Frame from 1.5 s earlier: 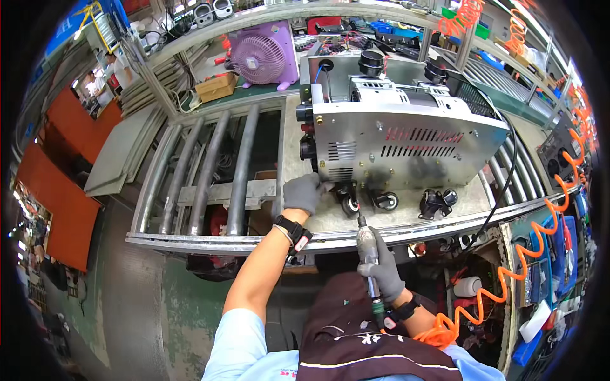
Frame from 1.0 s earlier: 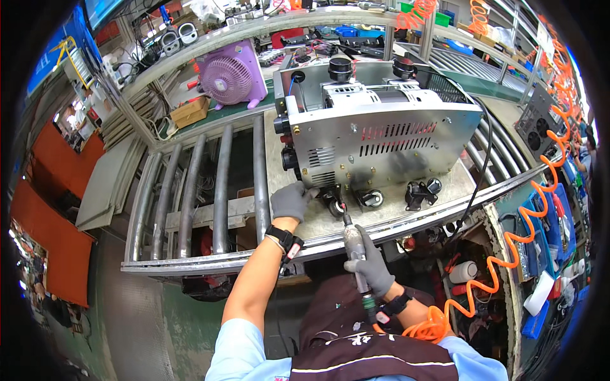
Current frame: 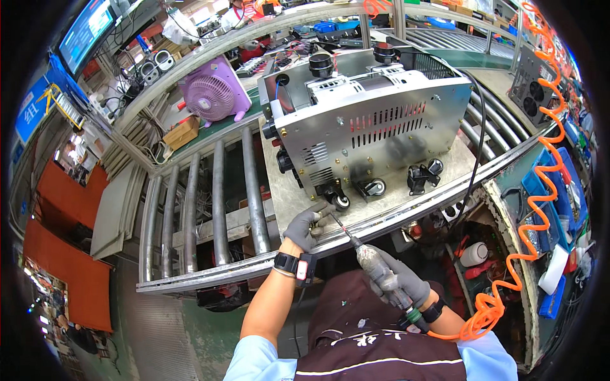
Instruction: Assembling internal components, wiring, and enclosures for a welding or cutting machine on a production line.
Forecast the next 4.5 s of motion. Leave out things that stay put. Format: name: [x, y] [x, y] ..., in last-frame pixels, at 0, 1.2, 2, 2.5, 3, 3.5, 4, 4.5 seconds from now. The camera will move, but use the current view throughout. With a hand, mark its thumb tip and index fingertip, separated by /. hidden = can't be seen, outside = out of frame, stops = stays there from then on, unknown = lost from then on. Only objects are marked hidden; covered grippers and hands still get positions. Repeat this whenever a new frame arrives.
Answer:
pneumatic screwdriver with orange coiled hose: [381, 273] [368, 273] [349, 256] [347, 255] [369, 275] [376, 274] [434, 266] [413, 254]
black swivel caster wheel: [372, 188] [372, 188] [372, 188] [372, 188] [372, 188] [372, 188] [374, 189] [334, 189]
left hand: [319, 212]/[325, 203] [313, 206]/[324, 211] [311, 211]/[316, 210] [300, 211]/[307, 209] [311, 210]/[321, 215] [323, 203]/[333, 213] [370, 196]/[359, 200] [314, 179]/[312, 177]
right hand: [386, 287]/[364, 254] [370, 283]/[353, 250] [340, 269]/[351, 229] [338, 269]/[349, 228] [369, 290]/[358, 251] [379, 291]/[363, 251] [437, 285]/[429, 241] [415, 282]/[405, 226]

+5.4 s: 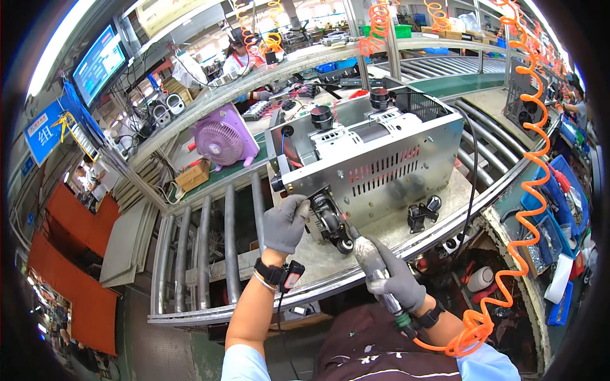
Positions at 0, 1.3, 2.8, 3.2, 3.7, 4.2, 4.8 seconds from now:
pneumatic screwdriver with orange coiled hose: [375, 269] [366, 267] [389, 290] [377, 306] [370, 305] [358, 274] [339, 274]
black swivel caster wheel: [326, 213] [323, 201] [318, 200] stops
left hand: [308, 203]/[305, 202] [295, 182]/[282, 169] [303, 240]/[307, 232] [297, 233]/[309, 237] [306, 236]/[312, 244] [306, 248]/[312, 242] [324, 259]/[334, 252]
right hand: [371, 288]/[369, 239] [360, 287]/[361, 235] [402, 308]/[373, 264] [384, 326]/[363, 283] [369, 331]/[362, 279] [357, 296]/[349, 247] [327, 276]/[330, 232]

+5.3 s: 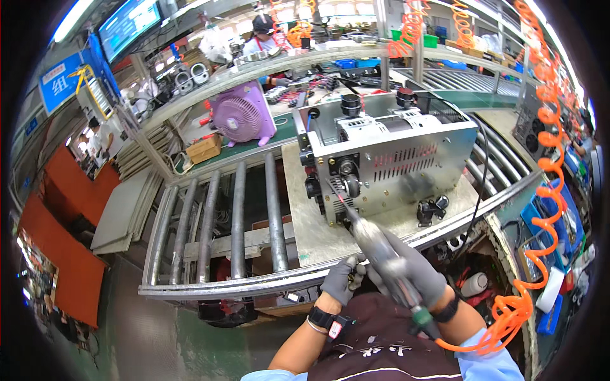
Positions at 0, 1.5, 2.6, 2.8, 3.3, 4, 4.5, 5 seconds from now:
pneumatic screwdriver with orange coiled hose: [384, 259] [469, 296] [457, 290] [452, 285] [446, 271] [445, 236] [449, 229] [453, 227]
metal machine chassis: [385, 152] [391, 151] [323, 169] stops
black swivel caster wheel with brake: [425, 212] [425, 212] [425, 212] [369, 234] [372, 231] [410, 173] [410, 163] [411, 164]
left hand: [353, 256]/[360, 258] [401, 156]/[385, 137] [367, 215]/[345, 217] [358, 226]/[359, 246] [353, 225]/[350, 225] [392, 168]/[389, 163] [391, 161]/[385, 136] [390, 160]/[381, 142]
right hand: [386, 269]/[367, 229] [477, 302]/[459, 276] [464, 301]/[445, 271] [461, 295]/[441, 266] [450, 286]/[435, 252] [443, 247]/[438, 210] [449, 237]/[439, 205] [455, 234]/[441, 201]

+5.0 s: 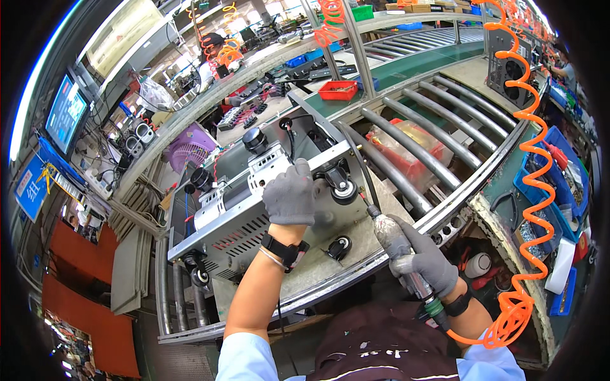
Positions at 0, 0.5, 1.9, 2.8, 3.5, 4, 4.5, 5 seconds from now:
pneumatic screwdriver with orange coiled hose: [401, 253] [400, 253] [387, 311] [391, 322] [376, 268] [373, 262] [379, 273] [390, 313]
left hand: [319, 184]/[301, 169] [315, 178]/[298, 174] [307, 242]/[323, 233] [317, 270]/[332, 277] [331, 266]/[333, 258] [338, 263]/[346, 264] [327, 256]/[340, 257] [321, 244]/[333, 253]
right hand: [398, 268]/[388, 218] [392, 257]/[382, 220] [389, 335]/[370, 286] [402, 338]/[373, 302] [376, 282]/[364, 234] [366, 269]/[357, 234] [375, 276]/[359, 246] [393, 329]/[375, 291]

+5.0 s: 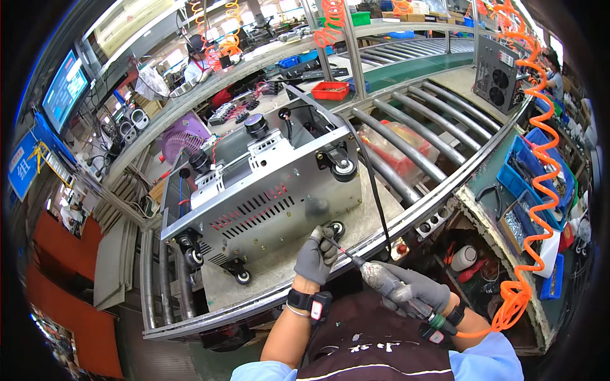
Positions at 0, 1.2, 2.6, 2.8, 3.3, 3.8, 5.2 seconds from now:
pneumatic screwdriver with orange coiled hose: [391, 288] [404, 274] [388, 250] [386, 249] [384, 253] [383, 252] [382, 287]
black swivel caster wheel with brake: [335, 230] [357, 229] [348, 214] stops
left hand: [318, 226]/[329, 235] [340, 231]/[338, 228] [337, 209]/[325, 224] [336, 208]/[324, 223] [335, 208]/[321, 225] [334, 209]/[323, 225] [333, 232]/[337, 239]
right hand: [397, 300]/[373, 269] [400, 285]/[398, 250] [382, 262]/[383, 228] [382, 263]/[383, 227] [378, 266]/[380, 232] [375, 263]/[379, 231] [378, 305]/[375, 267]

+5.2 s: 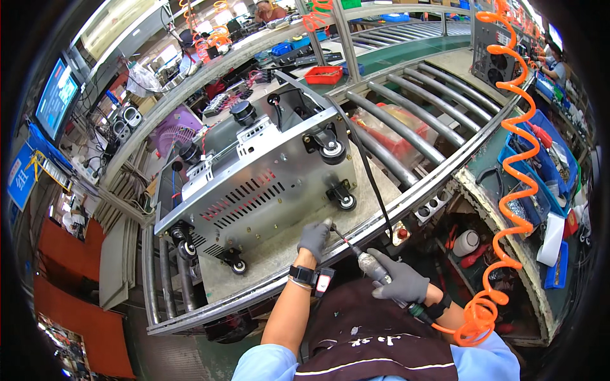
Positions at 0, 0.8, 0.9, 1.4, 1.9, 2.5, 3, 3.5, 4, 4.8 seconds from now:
pneumatic screwdriver with orange coiled hose: [379, 274] [365, 249] [366, 249] [362, 248] [365, 262] [548, 311] [566, 307] [563, 290] stops
left hand: [329, 218]/[333, 225] [330, 222]/[338, 225] [333, 223]/[339, 226] [336, 223]/[341, 227] [302, 218]/[309, 222] [386, 263]/[390, 259] [367, 260]/[374, 255] [394, 260]/[398, 263] [525, 169]/[519, 155] [300, 132]/[285, 114]
right hand: [375, 293]/[372, 253] [361, 264]/[365, 224] [364, 267]/[367, 227] [361, 264]/[364, 223] [354, 278]/[349, 244] [532, 322]/[552, 292] unknown

